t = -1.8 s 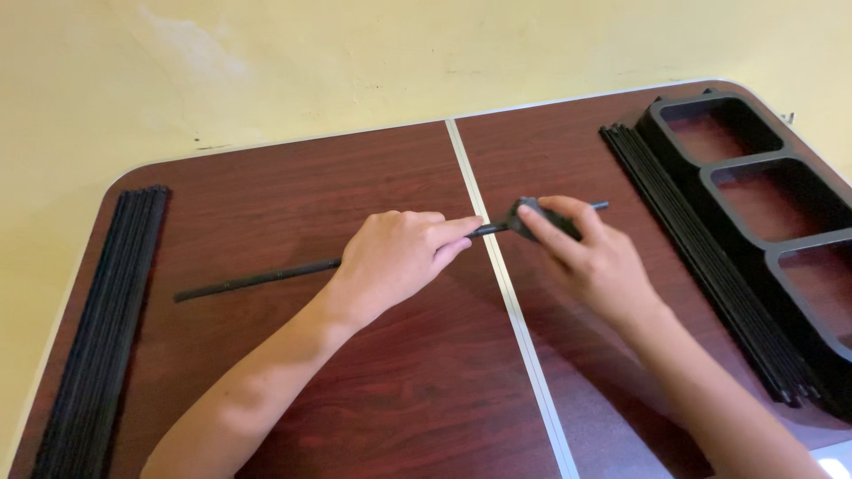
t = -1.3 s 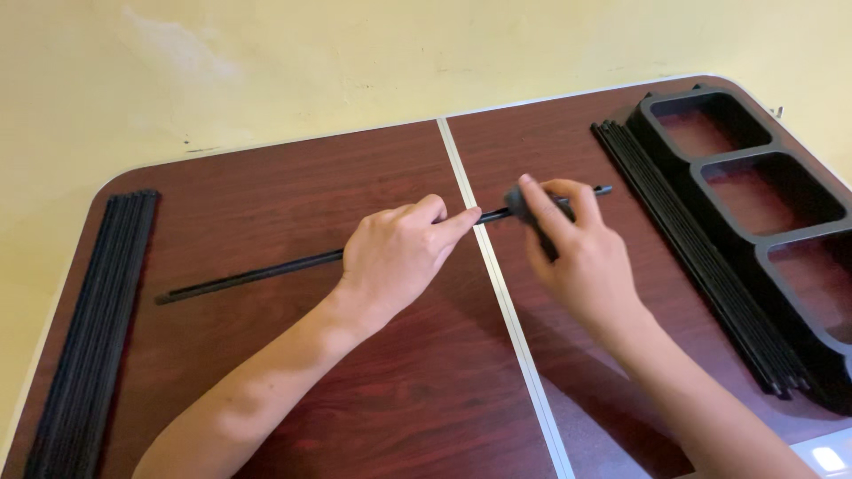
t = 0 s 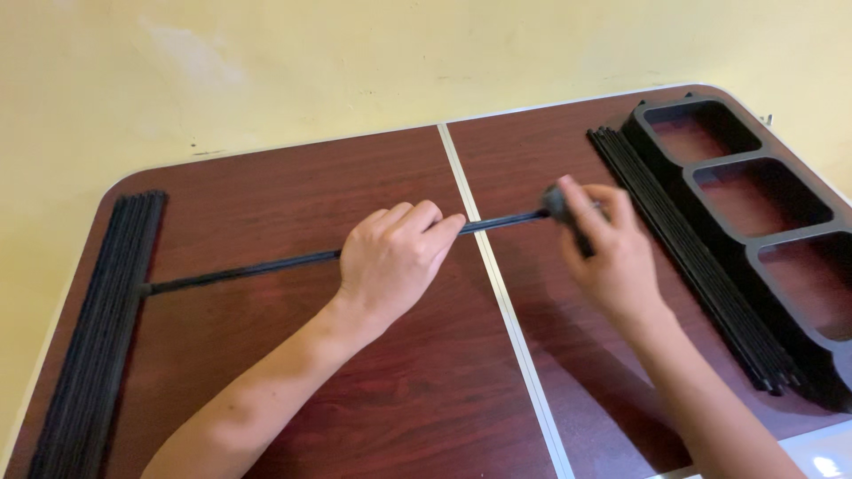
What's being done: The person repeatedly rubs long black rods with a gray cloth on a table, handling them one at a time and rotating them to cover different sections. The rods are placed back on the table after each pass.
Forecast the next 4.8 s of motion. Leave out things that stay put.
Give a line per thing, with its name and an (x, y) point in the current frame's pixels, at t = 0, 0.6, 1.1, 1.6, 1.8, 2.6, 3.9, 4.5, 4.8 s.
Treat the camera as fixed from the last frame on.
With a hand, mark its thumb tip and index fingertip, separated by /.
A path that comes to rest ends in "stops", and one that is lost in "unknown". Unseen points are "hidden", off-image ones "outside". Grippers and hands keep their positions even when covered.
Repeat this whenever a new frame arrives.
long black rod: (375, 247) (398, 251) (409, 256) (421, 245) (411, 247) (394, 265) (390, 269) (411, 274) (422, 280)
rolled gray cloth: (570, 216) (607, 219) (592, 226) (636, 225) (639, 242) (575, 221) (545, 230) (524, 232) (579, 219)
left hand: (457, 228)/(458, 223) (463, 240)/(458, 234) (465, 245)/(465, 249) (467, 240)/(466, 234) (464, 244)/(458, 243) (465, 260)/(449, 252) (468, 250)/(450, 257) (464, 254)/(459, 263) (470, 258)/(458, 283)
right hand: (565, 229)/(565, 179) (598, 203)/(617, 156) (590, 235)/(585, 203) (637, 199)/(619, 177) (623, 224)/(611, 191) (570, 236)/(573, 193) (543, 241)/(542, 198) (531, 249)/(521, 211) (572, 231)/(576, 197)

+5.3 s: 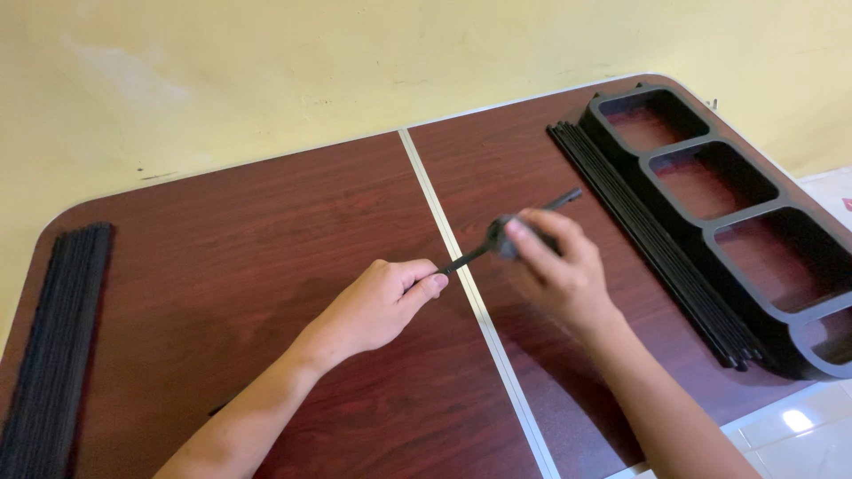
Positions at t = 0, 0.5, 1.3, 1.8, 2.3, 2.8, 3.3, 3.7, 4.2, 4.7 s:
long black rod: (397, 301) (398, 300) (377, 295) (375, 299) (356, 290) (365, 294) (372, 296) (375, 295) (370, 296) (346, 290)
rolled gray cloth: (516, 239) (503, 248) (532, 221) (509, 237) (491, 248) (511, 238) (553, 217) (544, 217) (499, 242) (504, 236)
left hand: (443, 280)/(424, 302) (439, 276)/(432, 298) (432, 279)/(441, 260) (430, 278)/(435, 266) (421, 272)/(444, 245) (433, 272)/(446, 242) (434, 275)/(447, 246) (436, 277)/(449, 248) (432, 273)/(451, 250) (421, 270)/(442, 247)
right hand: (523, 252)/(512, 224) (514, 260)/(502, 227) (539, 231)/(532, 191) (517, 247)/(509, 212) (503, 263)/(488, 224) (508, 252)/(510, 215) (547, 231)/(554, 188) (541, 225)/(546, 183) (504, 260)/(498, 213) (504, 252)/(501, 207)

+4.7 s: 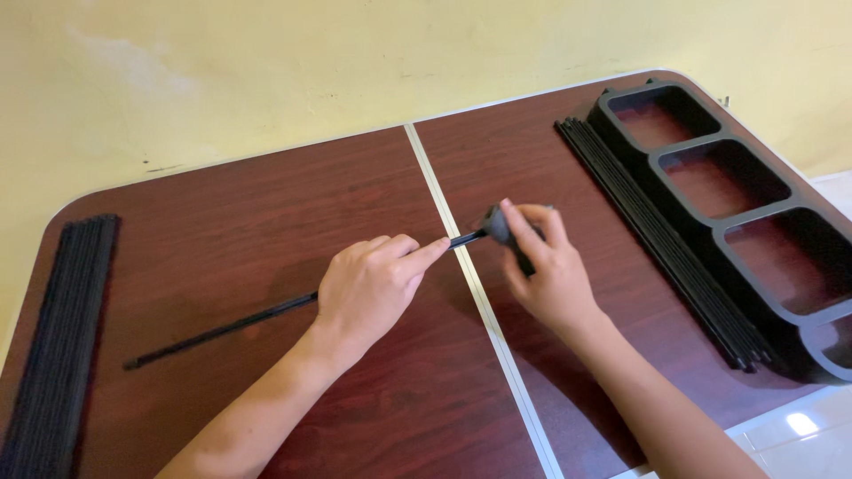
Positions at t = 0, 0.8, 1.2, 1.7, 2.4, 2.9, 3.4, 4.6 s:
long black rod: (349, 285) (346, 288) (346, 295) (353, 293) (387, 300) (386, 303) (387, 304) (353, 257)
rolled gray cloth: (507, 233) (537, 218) (495, 234) (544, 212) (570, 206) (567, 208) (566, 211) (539, 176)
left hand: (424, 265)/(445, 243) (421, 260)/(446, 239) (426, 264)/(441, 240) (427, 264)/(446, 236) (446, 276)/(462, 251) (442, 268)/(458, 274) (441, 266)/(456, 284) (404, 231)/(422, 207)
right hand: (507, 249)/(505, 203) (536, 227)/(532, 195) (495, 250)/(490, 214) (537, 223)/(538, 186) (563, 221)/(567, 181) (564, 219)/(569, 183) (565, 220)/(563, 187) (539, 196)/(537, 145)

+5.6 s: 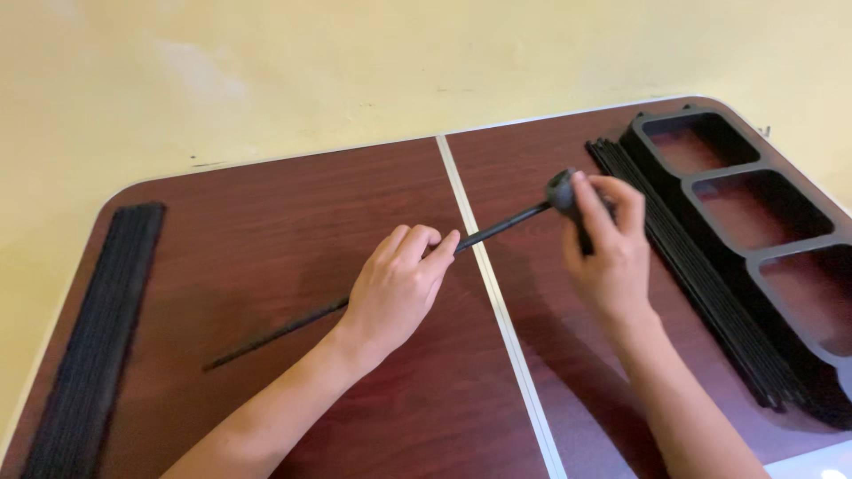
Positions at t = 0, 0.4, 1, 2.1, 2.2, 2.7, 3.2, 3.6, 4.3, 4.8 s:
long black rod: (402, 273) (392, 270) (374, 259) (343, 260) (342, 262) (347, 268) (369, 275) (395, 278) (397, 286) (392, 287)
rolled gray cloth: (572, 204) (567, 216) (574, 196) (562, 221) (566, 245) (530, 245) (541, 230) (577, 215) stops
left hand: (447, 261)/(458, 235) (442, 257)/(458, 240) (427, 244)/(444, 231) (424, 247)/(441, 240) (427, 251)/(442, 245) (433, 258)/(451, 253) (445, 257)/(452, 246) (451, 267)/(453, 250) (456, 277)/(457, 255) (453, 270)/(449, 260)
right hand: (568, 221)/(573, 176) (566, 234)/(569, 187) (568, 210)/(576, 164) (555, 230)/(560, 189) (557, 228)/(560, 195) (528, 259)/(527, 214) (538, 249)/(543, 203) (570, 228)/(584, 183) stops

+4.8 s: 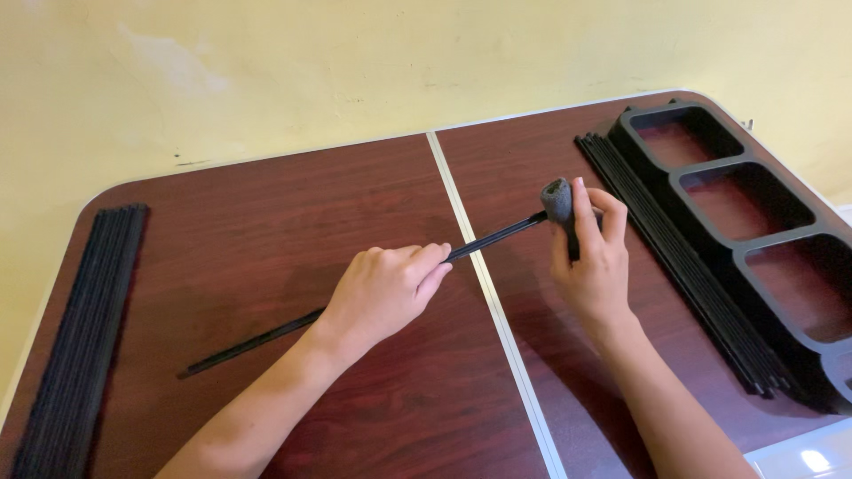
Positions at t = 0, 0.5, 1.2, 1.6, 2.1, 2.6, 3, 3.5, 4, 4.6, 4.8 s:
long black rod: (386, 283) (382, 293) (399, 297) (394, 301) (393, 300) (392, 295) (395, 299) (404, 301) (400, 300) (405, 282) (401, 280)
rolled gray cloth: (563, 212) (549, 219) (570, 210) (536, 232) (512, 253) (544, 231) (577, 212) (590, 214) (510, 242) (513, 239) (552, 214)
left hand: (447, 266)/(443, 256) (451, 282)/(440, 263) (455, 275)/(441, 278) (454, 284)/(438, 286) (453, 286)/(441, 283) (437, 278)/(440, 272) (435, 282)/(441, 279) (431, 287)/(458, 285) (444, 278)/(462, 256) (443, 266)/(460, 245) (442, 261)/(453, 249)
right hand: (559, 225)/(578, 178) (546, 235)/(561, 188) (560, 221)/(575, 192) (540, 251)/(537, 222) (513, 266)/(509, 239) (537, 247)/(544, 214) (571, 223)/(582, 188) (577, 221)/(599, 194) (511, 258)/(507, 222) (516, 257)/(509, 213) (548, 231)/(548, 184)

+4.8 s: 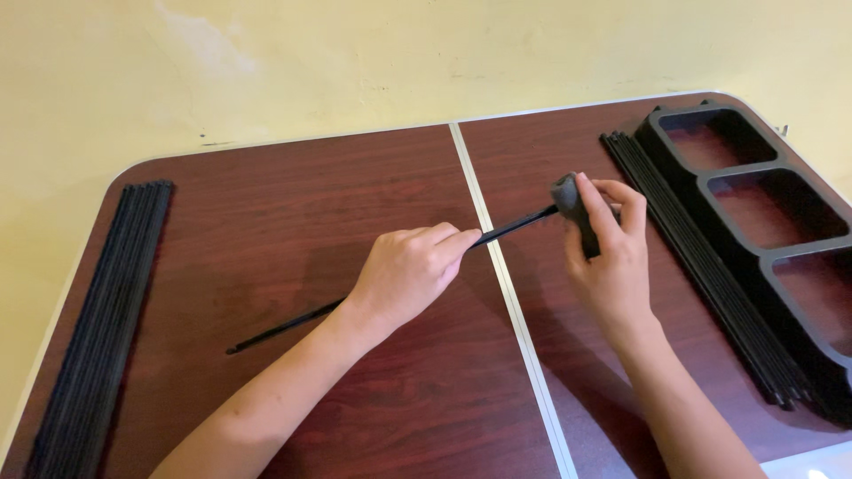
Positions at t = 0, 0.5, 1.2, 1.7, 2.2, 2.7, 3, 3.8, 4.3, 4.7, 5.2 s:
long black rod: (419, 267) (424, 271) (428, 281) (441, 292) (445, 295) (437, 276) (442, 274) (446, 268) (423, 268) (404, 269) (474, 248)
rolled gray cloth: (576, 209) (555, 217) (550, 217) (597, 187) (588, 183) (590, 190) (519, 244) (554, 230) (515, 241) (548, 231) (574, 226)
left hand: (462, 251)/(473, 239) (469, 256)/(473, 245) (472, 266)/(481, 254) (484, 264)/(497, 267) (490, 262)/(486, 284) (480, 257)/(482, 252) (485, 259)/(487, 259) (486, 263)/(489, 246) (467, 255)/(479, 240) (459, 256)/(471, 243) (448, 258)/(478, 234)
right hand: (571, 226)/(575, 177) (554, 238)/(554, 190) (544, 235)/(546, 194) (590, 202)/(601, 164) (585, 198)/(588, 164) (584, 208)/(582, 170) (526, 259)/(516, 231) (556, 248)/(549, 207) (517, 266)/(516, 221) (545, 252)/(544, 200) (565, 241)/(562, 186)

